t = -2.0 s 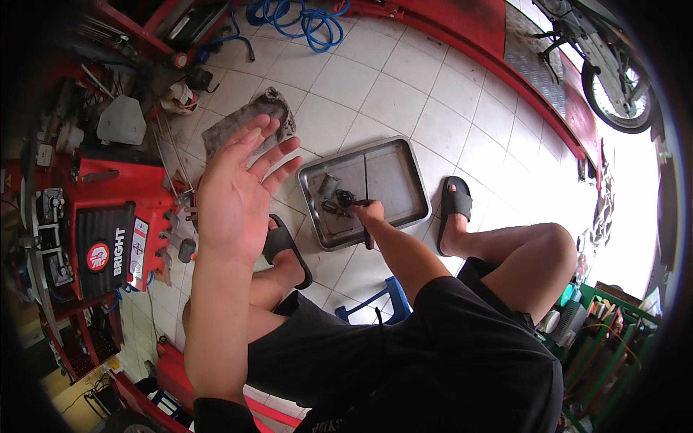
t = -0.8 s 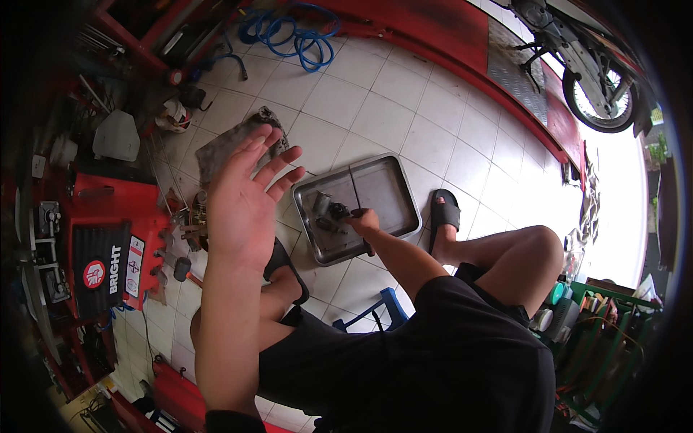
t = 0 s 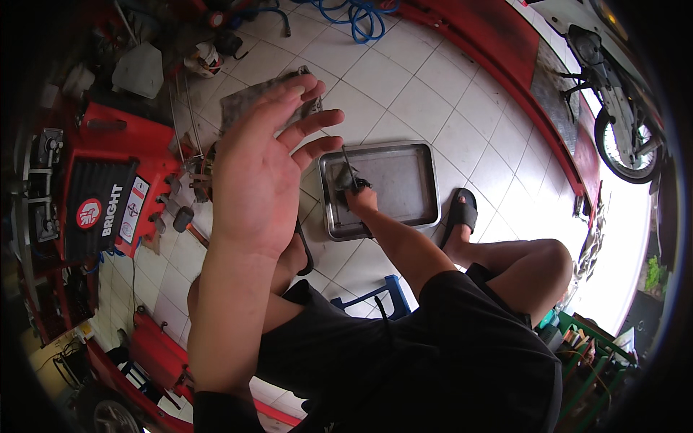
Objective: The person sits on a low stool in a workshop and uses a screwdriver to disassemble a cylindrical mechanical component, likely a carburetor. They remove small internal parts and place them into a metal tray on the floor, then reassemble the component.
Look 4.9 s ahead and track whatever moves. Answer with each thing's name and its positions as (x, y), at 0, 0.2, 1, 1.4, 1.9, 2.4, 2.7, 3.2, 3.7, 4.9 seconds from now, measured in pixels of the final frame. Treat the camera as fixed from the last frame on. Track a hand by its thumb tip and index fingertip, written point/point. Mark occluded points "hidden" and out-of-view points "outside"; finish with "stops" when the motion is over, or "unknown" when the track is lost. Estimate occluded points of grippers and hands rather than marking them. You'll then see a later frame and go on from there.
long screwdriver with dark red handle: (355, 186) (355, 204) (357, 212) (349, 207) (395, 194) (524, 191) (516, 201) (522, 179) (511, 173) (478, 283)
cylindrical metal motor housing: (343, 176) (343, 176) (343, 176) (343, 176) (343, 176) (349, 170) (335, 182) (351, 175) (371, 140) (414, 229)
motor armature with shaft: (342, 199) (342, 199) (342, 199) (346, 201) (363, 203) (481, 170) (476, 185) (480, 162) (451, 163) (442, 234)
left hand: (279, 95)/(311, 82) (272, 93)/(303, 80) (332, 82)/(342, 75) (334, 79)/(344, 74) (315, 64)/(324, 62) (351, 175)/(341, 164) (347, 191)/(326, 173) (365, 179)/(349, 171) (395, 165)/(386, 140) (427, 243)/(438, 221)
right hand: (347, 192)/(354, 194) (354, 207)/(360, 206) (358, 217)/(362, 209) (356, 209)/(357, 212) (376, 213)/(381, 217) (494, 192)/(484, 201) (491, 199)/(488, 214) (495, 183)/(491, 195) (475, 193)/(471, 193) (471, 256)/(478, 238)

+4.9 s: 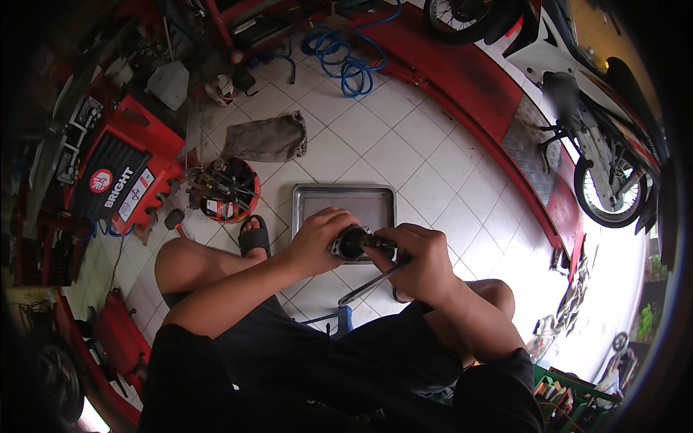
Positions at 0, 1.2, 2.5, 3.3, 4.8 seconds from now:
long screwdriver with dark red handle: (381, 278) (404, 299) (441, 252) (443, 237) (333, 216)
cylindrical metal motor housing: (346, 242) (343, 240) (337, 225) (339, 223) (246, 161)
motor armature with shaft: (362, 241) (347, 242) (342, 223) (343, 220) (243, 145)
left hand: (350, 250)/(356, 228) (351, 255)/(355, 232) (354, 249)/(355, 220) (354, 244)/(353, 224) (269, 158)/(267, 155)
right hand: (373, 252)/(380, 237) (378, 267)/(385, 233) (379, 263)/(378, 222) (393, 252)/(380, 216) (325, 230)/(347, 223)

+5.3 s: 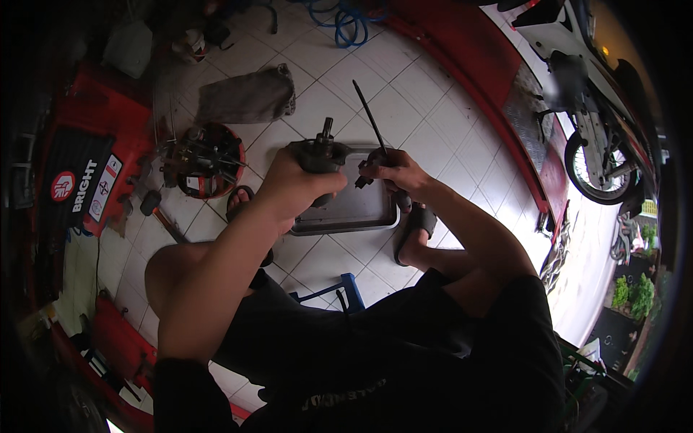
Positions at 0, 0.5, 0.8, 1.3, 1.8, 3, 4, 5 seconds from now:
long screwdriver with dark red handle: (382, 146) (458, 201) (460, 194) (460, 191) (473, 181) (459, 173) (442, 199) (413, 270)
cylindrical metal motor housing: (318, 171) (376, 232) (371, 224) (390, 222) (385, 208) (369, 221) (381, 231) (367, 227)
motor armature with shaft: (325, 140) (388, 224) (390, 208) (407, 207) (403, 204) hidden hidden hidden
dark metal motor end cap: (371, 168) (433, 199) (424, 186) (423, 193) (424, 191) (403, 210) (409, 227) (403, 230)
left hand: (343, 182)/(337, 173) (392, 261)/(385, 234) (388, 242)/(380, 207) (409, 230)/(399, 204) (400, 233)/(394, 182) (384, 248)/(382, 196) (383, 249)/(401, 203) (375, 243)/(378, 201)
right hand: (366, 171)/(370, 167) (453, 180)/(426, 191) (448, 181)/(424, 190) (439, 181)/(428, 193) (430, 215)/(435, 192) (411, 243)/(410, 190) (409, 261)/(418, 207) (414, 263)/(423, 209)

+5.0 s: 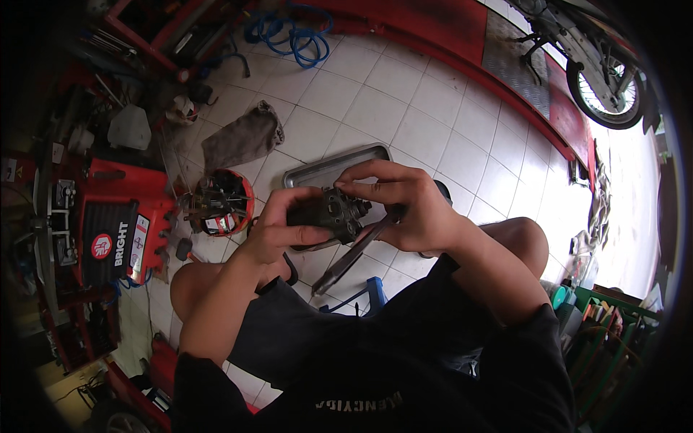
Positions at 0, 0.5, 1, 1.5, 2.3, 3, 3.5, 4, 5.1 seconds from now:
long screwdriver with dark red handle: (357, 251) (359, 190) (370, 186) (376, 188) (374, 179) (391, 174) (421, 152) (360, 162) (324, 208)
cylindrical metal motor housing: (313, 220) (324, 235) (336, 256) (333, 256) (333, 240) (326, 201) (370, 220) (347, 227) (177, 223)
dark metal motor end cap: (344, 213) (350, 216) (358, 237) (356, 236) (357, 214) (327, 162) (343, 182) (333, 206) (199, 197)
left hand: (319, 233)/(324, 194) (312, 213)/(350, 213) (309, 224)/(372, 234) (318, 220)/(369, 235) (313, 206)/(362, 217) (295, 177)/(339, 170) (284, 156)/(351, 144) (320, 179)/(352, 185) (175, 185)/(192, 173)
right hand: (364, 244)/(345, 186) (374, 246)/(348, 193) (389, 263)/(347, 218) (387, 265)/(346, 216) (394, 229)/(363, 173) (348, 176)/(355, 150) (362, 172)/(365, 162) (342, 194)/(354, 188) (330, 220)/(329, 214)

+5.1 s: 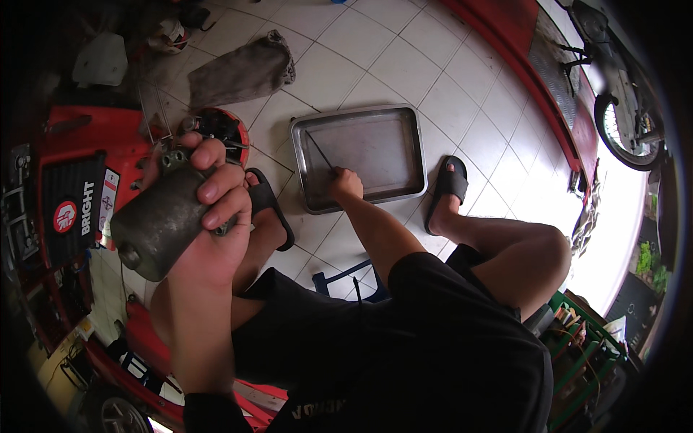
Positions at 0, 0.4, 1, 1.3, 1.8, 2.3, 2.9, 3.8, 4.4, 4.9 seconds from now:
long screwdriver with dark red handle: (329, 163) (332, 157) (502, 158) (444, 173) (463, 152) (451, 160) (478, 157) (470, 151) (476, 142) (475, 142)
cylindrical metal motor housing: (162, 222) (250, 205) (367, 245) (374, 256) (407, 255) (411, 258) (435, 260) (427, 246) stops
dark metal motor end cap: (198, 173) (252, 159) (382, 208) (384, 213) (399, 210) (399, 215) (418, 219) (408, 205) stops
small metal screw: hidden hidden (437, 201) (423, 235) hidden hidden hidden hidden hidden hidden
left hand: (155, 152)/(189, 132) (204, 134)/(271, 141) (351, 160)/(410, 200) (355, 164)/(410, 193) (377, 167)/(417, 189) (387, 181)/(416, 196) (405, 214)/(423, 191) (383, 184)/(416, 182) (378, 178)/(409, 178) (388, 176)/(417, 182)
right hand: (335, 179)/(334, 171) (334, 172)/(336, 170) (453, 225)/(446, 207) (443, 248)/(439, 233) (437, 236)/(437, 217) (426, 234)/(430, 217) (442, 228)/(436, 211) (437, 214)/(432, 202) stops

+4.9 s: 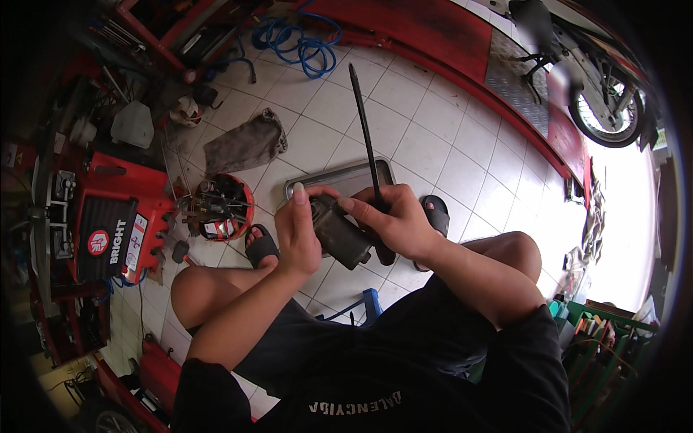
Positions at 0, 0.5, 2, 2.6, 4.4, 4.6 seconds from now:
long screwdriver with dark red handle: (371, 160) (387, 201) (371, 243) (373, 242) (372, 262) (372, 262)
cylindrical metal motor housing: (343, 238) (300, 208) (305, 204) (303, 203) (314, 219) (315, 219)
dark metal motor end cap: (322, 209) (286, 176) (288, 172) (287, 172) (306, 186) (307, 187)
small metal screw: hidden hidden (304, 173) (306, 174) (327, 187) (327, 188)
left hand: (295, 189)/(334, 197) (259, 148)/(302, 166) (264, 147)/(302, 163) (261, 147)/(301, 164) (301, 162)/(321, 181) (304, 163)/(322, 182)
right hand: (345, 211)/(351, 213) (384, 225)/(377, 237) (377, 255)/(374, 256) (379, 252)/(374, 254) (366, 256)/(362, 240) (365, 255)/(363, 238)

